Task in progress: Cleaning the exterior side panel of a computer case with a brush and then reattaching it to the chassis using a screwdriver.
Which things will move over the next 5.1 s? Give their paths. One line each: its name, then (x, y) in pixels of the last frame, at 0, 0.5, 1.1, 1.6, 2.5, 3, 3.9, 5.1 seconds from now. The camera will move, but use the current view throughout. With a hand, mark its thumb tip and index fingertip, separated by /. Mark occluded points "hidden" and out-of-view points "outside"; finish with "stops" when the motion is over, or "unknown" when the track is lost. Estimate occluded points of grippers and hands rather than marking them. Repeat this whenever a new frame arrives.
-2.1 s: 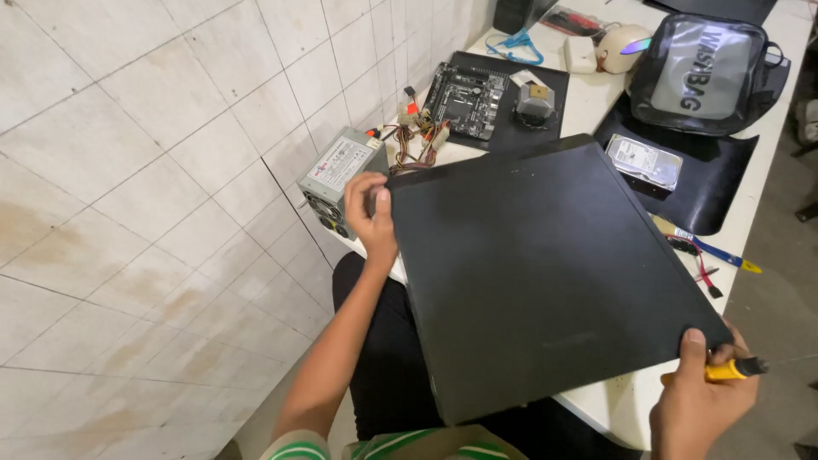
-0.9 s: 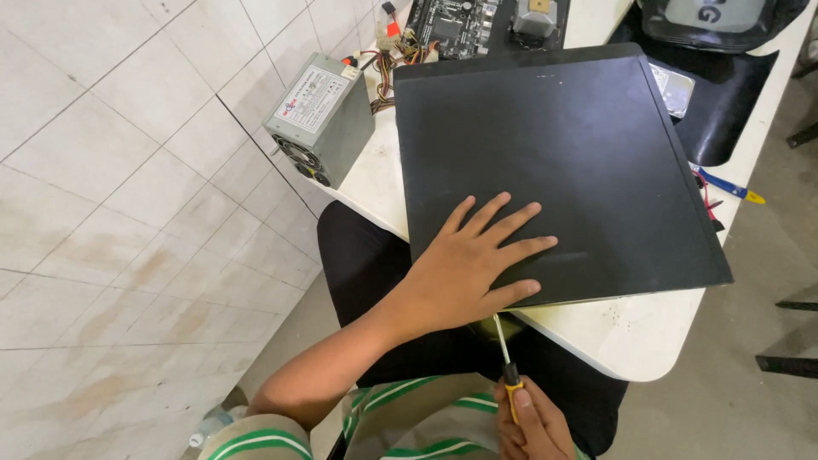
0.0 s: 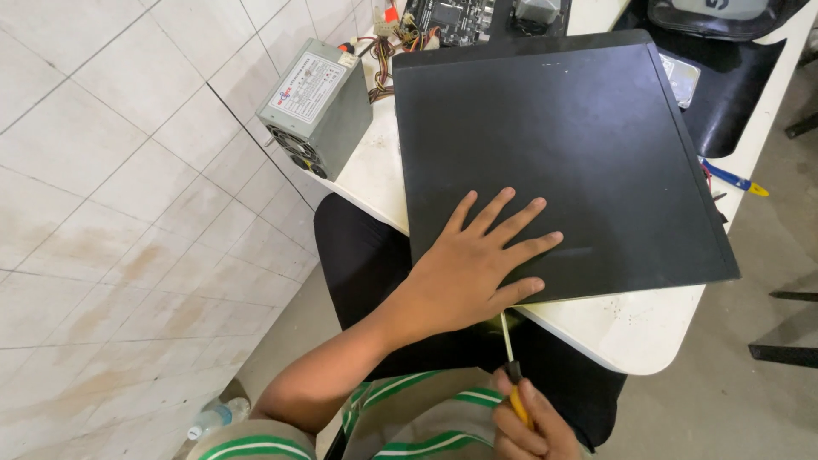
left hand: (543, 285)/(560, 235) (522, 267)/(560, 243) (497, 300)/(542, 308) (499, 316)/(511, 329) (489, 309)/(515, 326) (488, 310)/(512, 324) (501, 307)/(511, 322) (503, 308)/(506, 320)
right hand: (522, 383)/(506, 385) (535, 387)/(508, 385) (538, 391)/(510, 400) (541, 396)/(510, 396) (521, 368)/(500, 391) (503, 376)/(512, 384) (504, 380)/(513, 389) (522, 373)/(515, 402)

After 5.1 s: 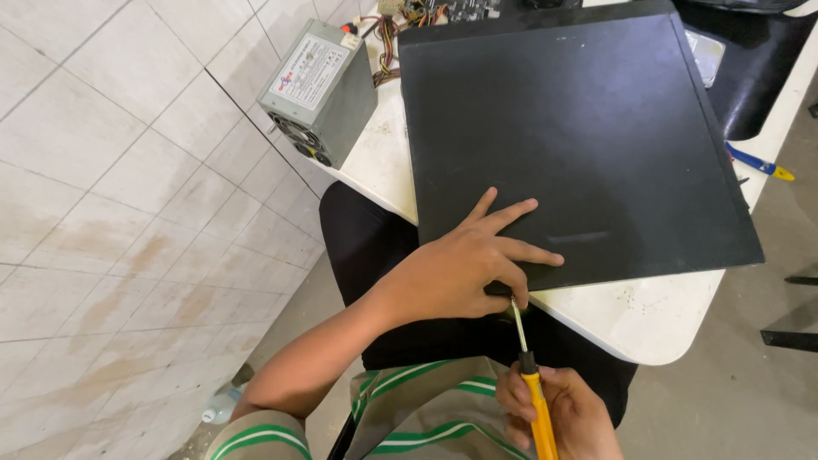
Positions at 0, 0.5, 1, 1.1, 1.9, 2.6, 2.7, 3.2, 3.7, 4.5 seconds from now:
black computer side panel: (567, 151) (567, 151) (567, 151) (567, 151) (565, 149) (570, 152) (574, 152) (575, 156) (586, 155) (599, 167)
computer case chassis: (567, 144) (567, 144) (567, 144) (567, 144) (566, 144) (570, 146) (574, 146) (576, 151) (585, 151) (593, 162)
yellow-handled screwdriver: (530, 373) (522, 375) (526, 375) (529, 370) (536, 373) (551, 361) (549, 362) (592, 384) (641, 353) (642, 334)
left hand: (516, 302)/(518, 315) (520, 304)/(518, 316) (517, 301)/(513, 315) (521, 304)/(513, 315) (524, 303)/(525, 308) (497, 298)/(513, 300) (505, 303)/(518, 300) (540, 376)/(564, 378) (518, 317)/(529, 235) (523, 304)/(534, 252)
right hand: (533, 366)/(527, 395) (520, 377)/(501, 370) (525, 376)/(510, 374) (518, 374)/(529, 372) (520, 374)/(519, 378) (518, 350)/(537, 380) (518, 351)/(533, 382) (547, 379)/(536, 368) (619, 328)/(606, 324) (631, 312)/(619, 318)

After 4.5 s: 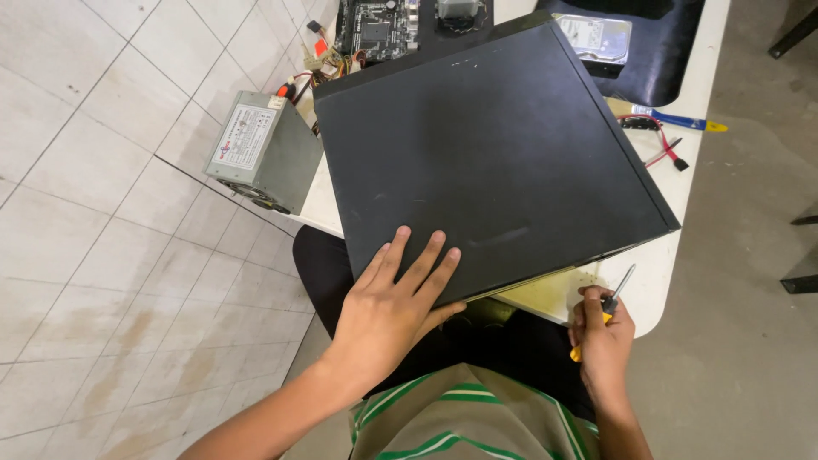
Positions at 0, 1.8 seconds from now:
black computer side panel: (483, 166) (480, 140)
computer case chassis: (483, 162) (477, 203)
left hand: (462, 303)/(455, 253) (310, 164)/(329, 167)

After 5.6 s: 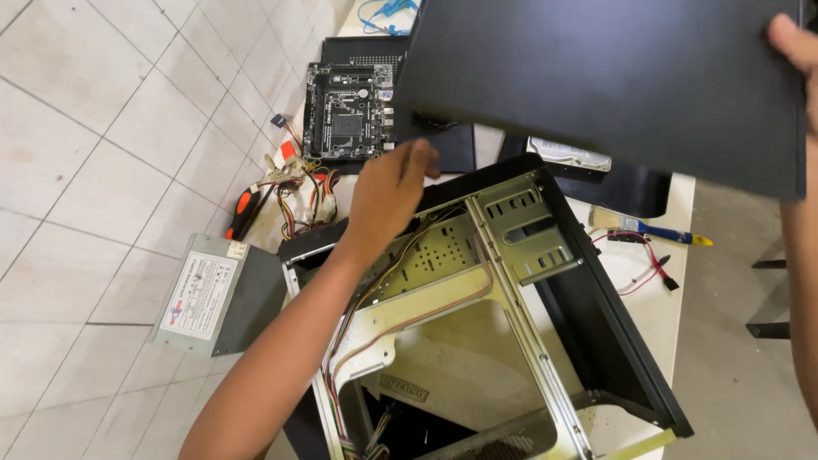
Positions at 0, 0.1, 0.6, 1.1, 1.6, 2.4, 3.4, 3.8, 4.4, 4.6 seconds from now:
black computer side panel: (613, 70) (602, 94) (548, 288) (508, 311) (472, 320) (453, 326) (483, 319) (489, 316) (489, 316) (493, 307)
yellow-handled screwdriver: hidden hidden (736, 277) (673, 303) (662, 323) (634, 433) stops
blue and yellow paintbrush: (652, 230) (652, 230) (652, 230) (652, 230) (652, 230) (652, 230) (460, 289) (416, 239) (447, 226) (444, 229)
left hand: (423, 145)/(438, 162) (407, 144)/(424, 135) (442, 272)/(441, 241) (410, 313)/(411, 282) (362, 299)/(366, 279) (156, 408)/(137, 394) (465, 459)/(457, 394) outside/(453, 399) outside/(468, 394) (485, 453)/(470, 389)
right hand: (765, 37)/(733, 48) (761, 65)/(720, 75) (673, 280)/(656, 280) (617, 313)/(599, 295) (641, 323)/(666, 328) (735, 258)/(741, 270) (524, 265)/(505, 263) (439, 214)/(447, 233) (450, 211)/(473, 229) (409, 231)/(441, 231)

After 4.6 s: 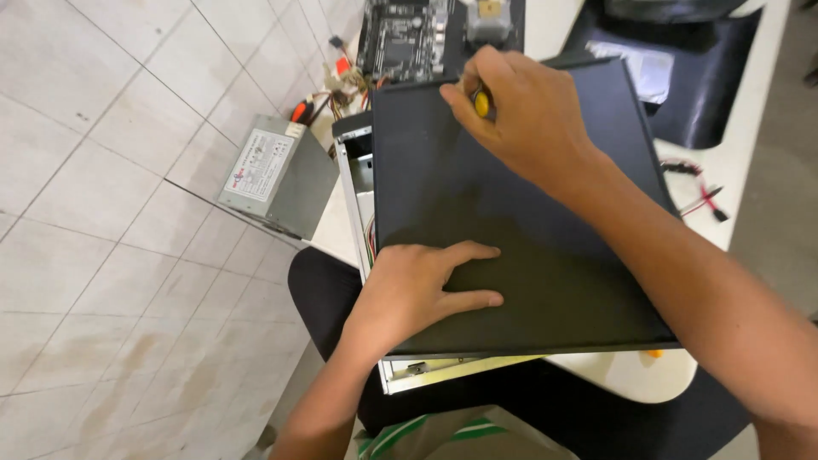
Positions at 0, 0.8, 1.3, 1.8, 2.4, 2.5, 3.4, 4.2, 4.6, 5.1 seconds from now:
black computer side panel: (521, 211) (521, 205) (523, 203) (549, 211) (534, 209) (537, 206) (506, 228) (498, 229) stops
blue and yellow paintbrush: (482, 102) (480, 92) (479, 85) (498, 88) (481, 92) (486, 94) (392, 133) (418, 201) (406, 172) (520, 208)
left hand: (500, 296)/(492, 253) (494, 294)/(489, 253) (490, 294)/(485, 252) (487, 299)/(495, 252) (492, 292)/(491, 250) (492, 288)/(493, 245) (447, 304)/(450, 279) (323, 252)/(359, 239) (331, 251)/(363, 255) (342, 255)/(356, 225)

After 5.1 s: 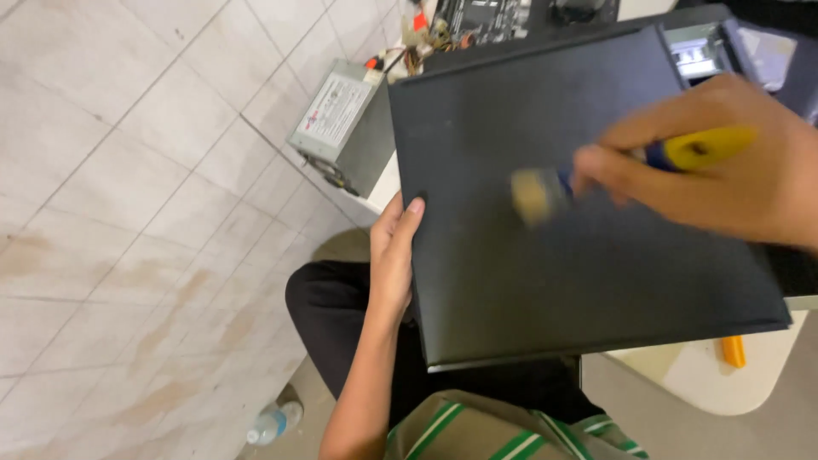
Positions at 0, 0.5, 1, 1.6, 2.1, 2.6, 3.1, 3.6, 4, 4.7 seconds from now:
black computer side panel: (569, 202) (572, 200) (548, 215) (538, 211) (531, 207) (539, 214) (549, 218) (555, 213) (557, 220) (563, 215)
blue and yellow paintbrush: (629, 166) (616, 229) (799, 207) (759, 255) outside (799, 265) (806, 79) (739, 149) (733, 267) (496, 286)
left hand: (416, 201)/(430, 175) (427, 208)/(435, 177) (432, 256)/(431, 231) (423, 258)/(434, 253) (425, 257)/(440, 252) (430, 261)/(444, 253) (433, 261)/(451, 252) (433, 260)/(450, 242) (433, 262)/(450, 243) (409, 252)/(444, 256)
right hand: (580, 198)/(570, 228) (587, 264)/(573, 264) (765, 218)/(702, 207) (738, 270)/(709, 281) outside (783, 237)/(760, 252) (798, 80)/(792, 112) (720, 202)/(720, 191) (695, 243)/(727, 251) (454, 296)/(476, 306)

